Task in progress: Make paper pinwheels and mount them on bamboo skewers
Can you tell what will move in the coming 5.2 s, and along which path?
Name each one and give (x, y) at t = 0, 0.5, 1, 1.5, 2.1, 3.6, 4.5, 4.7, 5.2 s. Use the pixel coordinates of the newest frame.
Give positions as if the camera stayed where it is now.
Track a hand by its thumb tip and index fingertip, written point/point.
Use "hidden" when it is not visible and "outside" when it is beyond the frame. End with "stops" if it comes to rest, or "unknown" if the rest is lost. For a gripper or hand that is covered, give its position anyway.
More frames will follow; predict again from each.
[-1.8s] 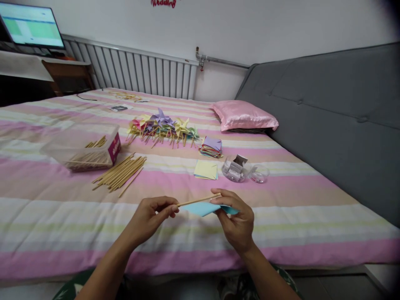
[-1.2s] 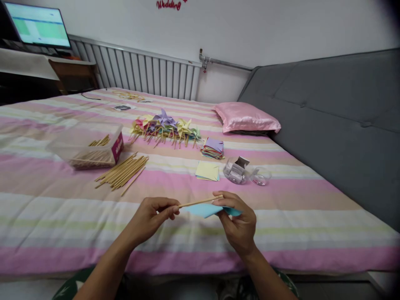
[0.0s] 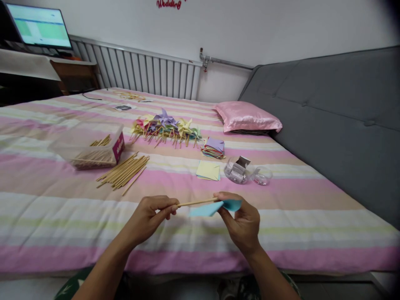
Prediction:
light blue paper pinwheel on a bamboo skewer: (214, 207) (215, 209) (216, 210) (218, 205) (218, 202) (216, 196) (214, 182) (218, 186) (210, 179)
left hand: (177, 206)/(180, 213) (173, 206)/(181, 206) (172, 207)/(182, 207) (173, 211)/(181, 211) (172, 208)/(179, 209) (185, 212)/(185, 220) (193, 206)/(194, 207) (197, 210)/(198, 210) (193, 207)/(194, 208)
right hand: (219, 206)/(219, 198) (221, 209)/(223, 201) (223, 210)/(223, 204) (221, 206)/(222, 194) (220, 203)/(217, 197) (218, 197)/(217, 197) (216, 197)/(213, 198) (214, 199)/(213, 201) (228, 189)/(222, 185)

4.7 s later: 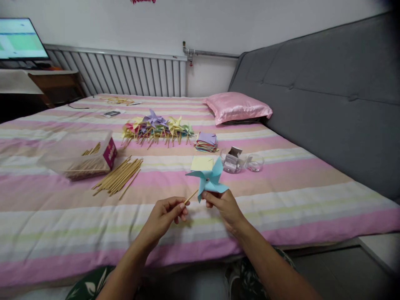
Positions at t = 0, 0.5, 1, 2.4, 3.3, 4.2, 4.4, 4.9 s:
light blue paper pinwheel on a bamboo skewer: (207, 179) (199, 174) (201, 175) (210, 185) (202, 176) (211, 185) stops
left hand: (188, 204)/(191, 205) (184, 202)/(187, 203) (185, 202)/(188, 203) (198, 219)/(203, 218) (193, 208)/(197, 207) (195, 213)/(201, 213) stops
right hand: (203, 192)/(203, 194) (215, 181)/(212, 177) (205, 191)/(208, 184) (209, 187)/(210, 187) (217, 180)/(216, 181) (210, 185)/(213, 188) stops

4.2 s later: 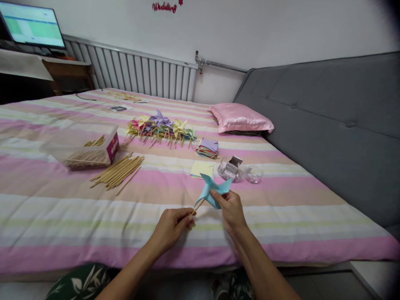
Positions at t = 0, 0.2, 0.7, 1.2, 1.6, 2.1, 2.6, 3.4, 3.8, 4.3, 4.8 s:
light blue paper pinwheel on a bamboo skewer: (211, 191) (211, 191) (211, 191) (207, 187) (210, 190) (205, 183) (207, 185) (211, 189) (210, 186) (200, 179) (199, 178)
left hand: (193, 216)/(198, 218) (193, 217)/(198, 219) (193, 217)/(198, 220) (190, 214)/(194, 214) (191, 216)/(195, 221) (190, 212)/(194, 211) (192, 213)/(194, 213) (194, 218)/(199, 220) (196, 216)/(199, 218) (189, 208)/(191, 208) (189, 208)/(191, 206)
right hand: (211, 191)/(213, 194) (211, 191)/(213, 195) (211, 191)/(213, 196) (229, 180)/(222, 179) (227, 182)/(226, 181) (221, 186)/(221, 185) (220, 187)/(217, 183) (212, 190)/(210, 188) (214, 187)/(210, 184) (217, 186)/(216, 185) (209, 191)/(207, 192)

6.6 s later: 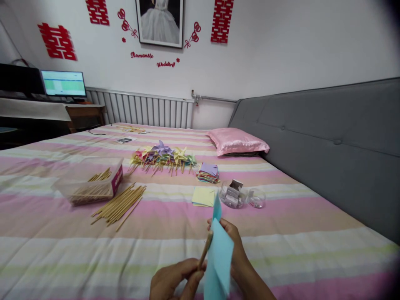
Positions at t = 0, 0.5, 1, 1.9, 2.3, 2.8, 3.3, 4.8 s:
light blue paper pinwheel on a bamboo skewer: (217, 248) (223, 254) (201, 237) (214, 220) (217, 217) (150, 210) (139, 192) (175, 160)
right hand: (210, 222)/(208, 225) (210, 219)/(209, 224) (211, 220)/(209, 225) (215, 219)/(216, 228) (217, 219)/(217, 225) (193, 259)/(195, 250) (192, 261)/(193, 257) (176, 177)/(175, 181)

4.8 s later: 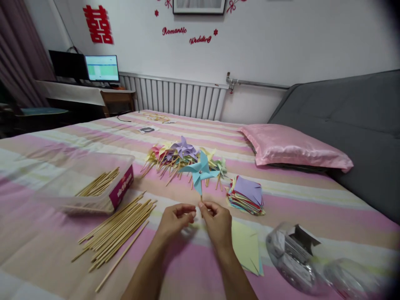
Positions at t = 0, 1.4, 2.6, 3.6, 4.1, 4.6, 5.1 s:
light blue paper pinwheel on a bamboo skewer: (201, 172) (179, 183) (184, 176) (207, 182) (215, 186) (219, 188) (203, 181)
left hand: (199, 213)/(197, 209) (172, 199)/(171, 200) (185, 203)/(188, 202) (194, 208)/(198, 207) (200, 213)/(205, 212) (202, 214)/(207, 213) (187, 206)/(190, 202)
right hand: (200, 203)/(198, 206) (180, 217)/(179, 222) (186, 214)/(186, 212) (248, 205)/(239, 215) (242, 206)/(231, 214) (241, 200)/(231, 212) (237, 201)/(229, 212)

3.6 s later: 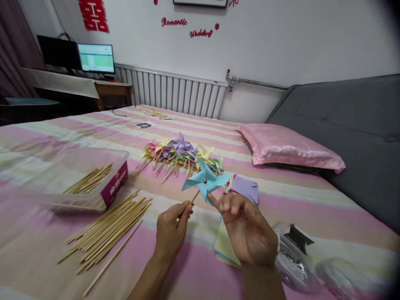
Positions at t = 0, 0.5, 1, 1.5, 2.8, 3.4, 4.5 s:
light blue paper pinwheel on a bamboo skewer: (205, 181) (213, 185) (217, 187) (200, 180) (210, 203) (203, 194) (214, 202)
left hand: (191, 208)/(195, 206) (196, 212)/(202, 211) (199, 213)/(204, 212) (183, 205)/(187, 201) (179, 204)/(187, 200) (172, 200)/(179, 195) (182, 207)/(191, 203)
right hand: (248, 206)/(239, 216) (242, 207)/(230, 215) (242, 200)/(231, 213) (237, 202)/(228, 213) (234, 210)/(222, 233) (232, 195)/(234, 191) (214, 200)/(214, 199)

